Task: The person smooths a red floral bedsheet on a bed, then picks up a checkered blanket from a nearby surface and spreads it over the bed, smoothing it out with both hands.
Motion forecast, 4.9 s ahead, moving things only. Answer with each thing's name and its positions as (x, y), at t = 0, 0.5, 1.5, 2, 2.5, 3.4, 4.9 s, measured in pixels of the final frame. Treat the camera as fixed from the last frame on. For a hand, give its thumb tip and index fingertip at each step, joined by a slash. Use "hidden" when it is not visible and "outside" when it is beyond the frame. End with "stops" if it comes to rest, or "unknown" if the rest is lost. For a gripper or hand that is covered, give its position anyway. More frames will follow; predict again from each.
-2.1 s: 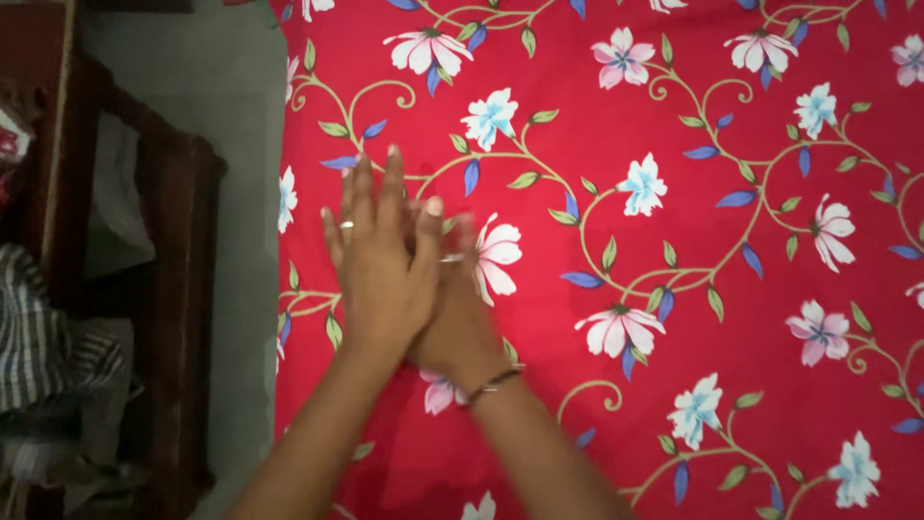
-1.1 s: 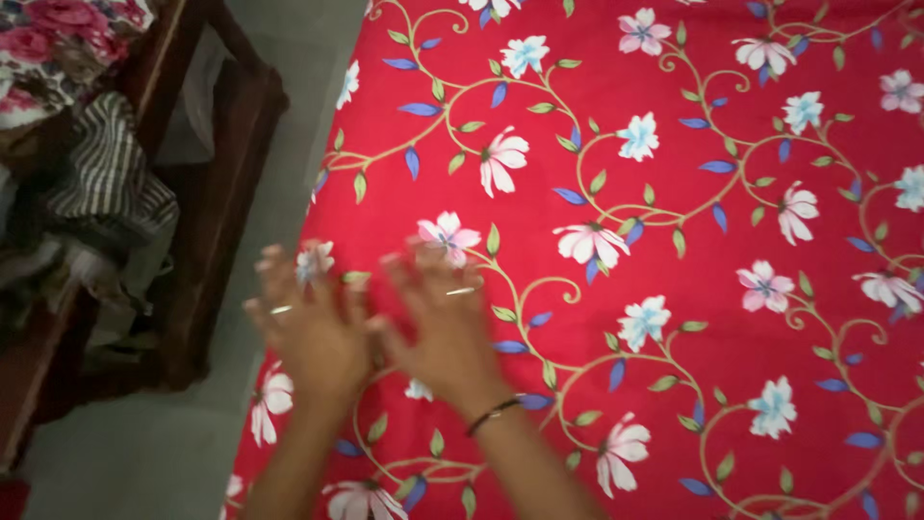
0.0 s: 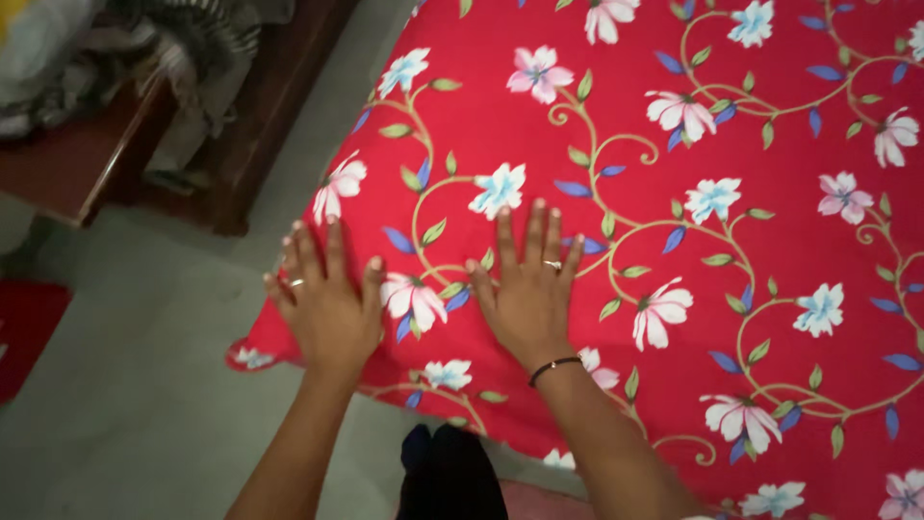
red floral bedsheet: (635, 202) (629, 260) (762, 347) (870, 382) (725, 310) (707, 317) (825, 263)
left hand: (375, 263)/(328, 225) (232, 325)/(236, 346) outside/(701, 461) outside (721, 499)/(704, 476) (729, 391)/(743, 353) (824, 301)/(847, 269)
right hand: (464, 264)/(500, 205) (429, 389)/(440, 363) (707, 500)/(694, 453) outside/(861, 502) (772, 430)/(760, 421) (782, 389)/(793, 370) (796, 322)/(824, 300)

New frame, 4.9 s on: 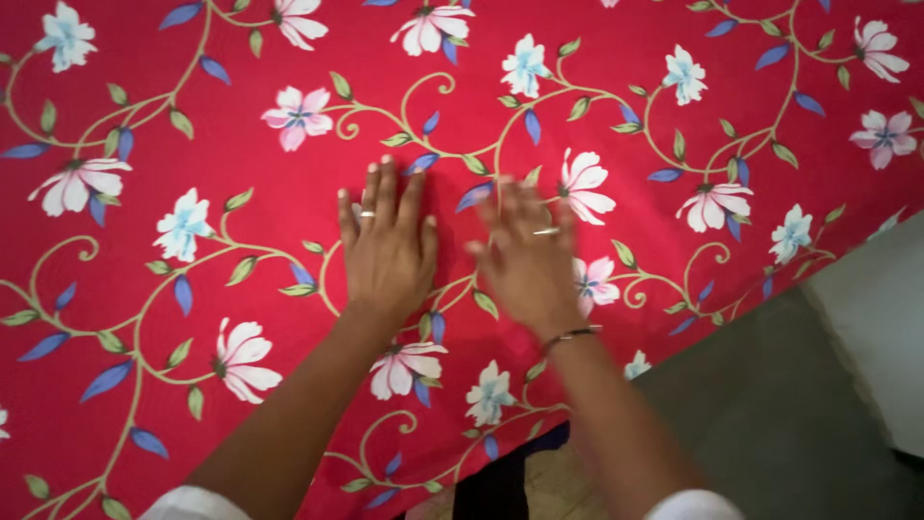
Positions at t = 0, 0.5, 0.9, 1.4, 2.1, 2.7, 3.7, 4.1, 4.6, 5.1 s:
red floral bedsheet: (375, 195) (373, 208) (461, 204) (504, 173) (626, 7) outside outside outside outside outside
left hand: (428, 219)/(413, 171) (495, 211)/(482, 167) (507, 201)/(499, 157) (527, 196)/(518, 151) (705, 4)/outside outside outside outside outside outside
right hand: (478, 246)/(487, 194) (507, 209)/(511, 157) (694, 176)/(721, 129) (682, 172)/(698, 122) outside outside outside outside outside outside

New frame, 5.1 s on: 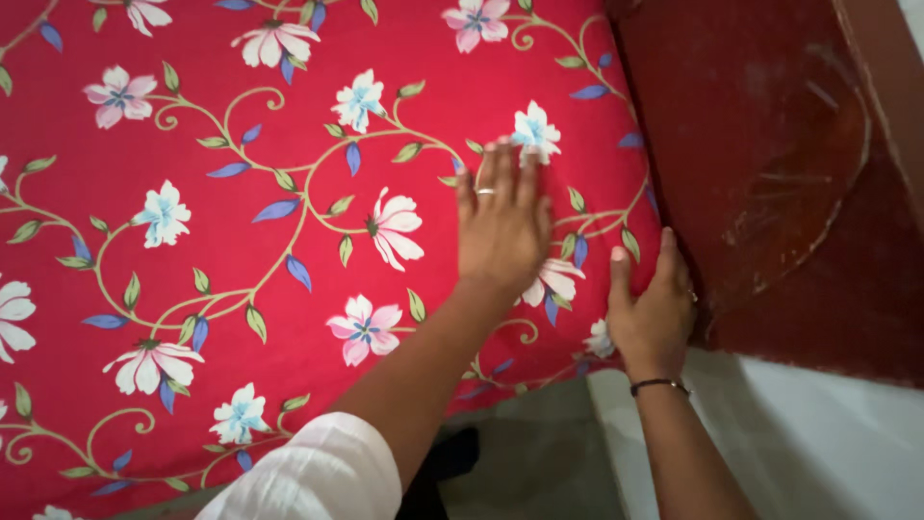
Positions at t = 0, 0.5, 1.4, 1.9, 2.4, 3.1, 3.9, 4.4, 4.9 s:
red floral bedsheet: (296, 209) (357, 224) (379, 236) (363, 218) (362, 235) (209, 219) outside outside outside
left hand: (553, 197)/(535, 143) (674, 346)/(699, 294) (729, 346)/(740, 306) (696, 339)/(706, 304) (627, 279)/(656, 242) (380, 303)/(392, 246) outside outside outside
right hand: (616, 254)/(669, 230) (696, 336)/(686, 315) (699, 321)/(679, 295) (687, 335)/(676, 343) (612, 262)/(644, 228) (554, 242)/(596, 200) (79, 188)/(108, 133) outside outside

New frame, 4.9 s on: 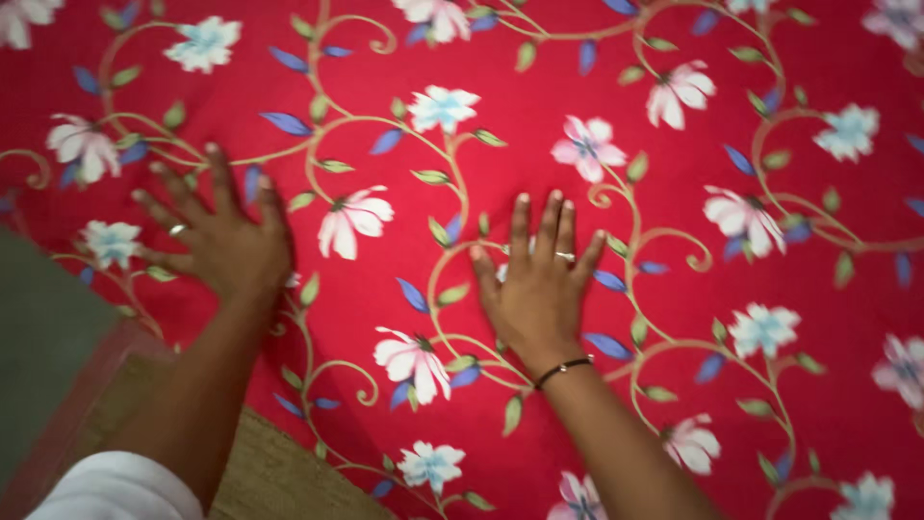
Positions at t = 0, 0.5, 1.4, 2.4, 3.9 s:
red floral bedsheet: (527, 224) (463, 165) (340, 142) (205, 40) outside
left hand: (262, 175)/(207, 142) (275, 185)/(223, 146) (21, 81)/outside outside outside
right hand: (476, 247)/(527, 193) (279, 172)/(284, 116) (289, 169)/(293, 110) (313, 146)/(357, 107) outside

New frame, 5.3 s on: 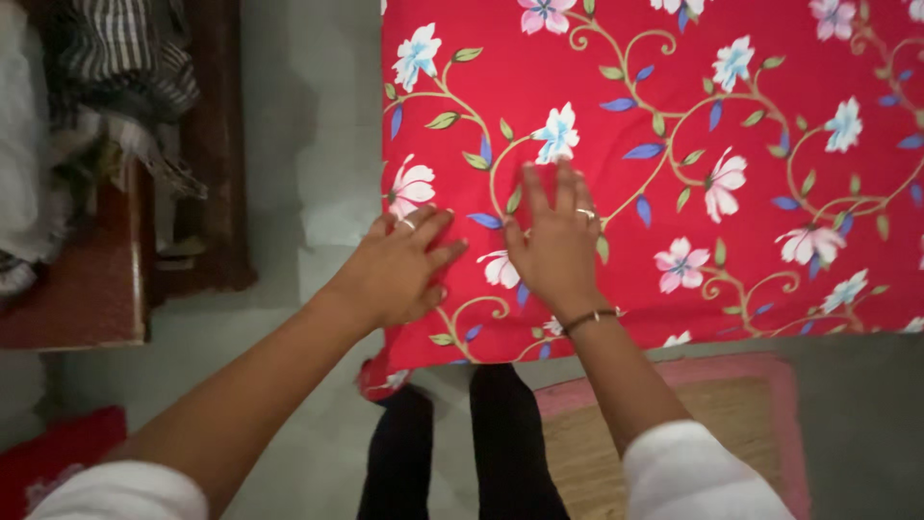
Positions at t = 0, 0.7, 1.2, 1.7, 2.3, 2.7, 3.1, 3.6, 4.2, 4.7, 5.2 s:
red floral bedsheet: (650, 166) (640, 175) (647, 161) (616, 137) (596, 93) (604, 80) (626, 63) (635, 44) outside outside outside
left hand: (442, 295)/(461, 246) (482, 167)/(498, 116) (476, 118)/(487, 65) (433, 81)/(444, 35) (512, 12)/outside outside outside outside outside outside outside
right hand: (498, 235)/(511, 179) (518, 176)/(560, 136) (618, 102)/(671, 86) (652, 87)/(707, 80) (559, 41)/(613, 23) (551, 48)/(599, 34) (558, 37)/(595, 32) (592, 3)/(598, 29) outside outside outside

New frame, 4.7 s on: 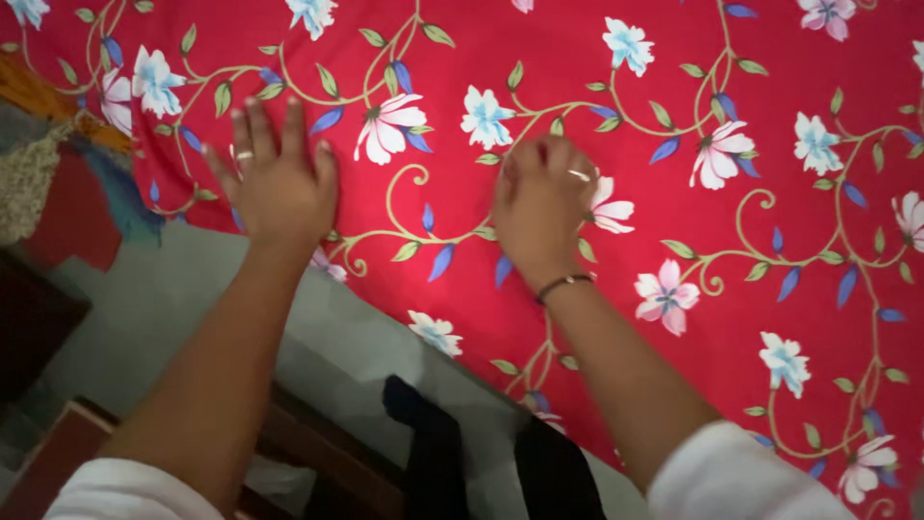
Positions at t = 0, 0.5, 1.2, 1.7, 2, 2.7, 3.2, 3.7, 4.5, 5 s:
red floral bedsheet: (606, 195) (540, 174) (506, 129) (464, 93) (455, 75) (387, 77) (334, 52) (299, 12) outside outside
left hand: (346, 143)/(316, 92) (366, 130)/(341, 74) (289, 90)/(261, 67) (244, 61)/(231, 14) (242, 59)/(227, 13) (103, 34)/outside outside outside outside outside
right hand: (509, 177)/(517, 154) (438, 154)/(460, 110) (348, 93)/(380, 41) (365, 36)/outside (316, 47)/outside (205, 21)/outside outside outside outside outside

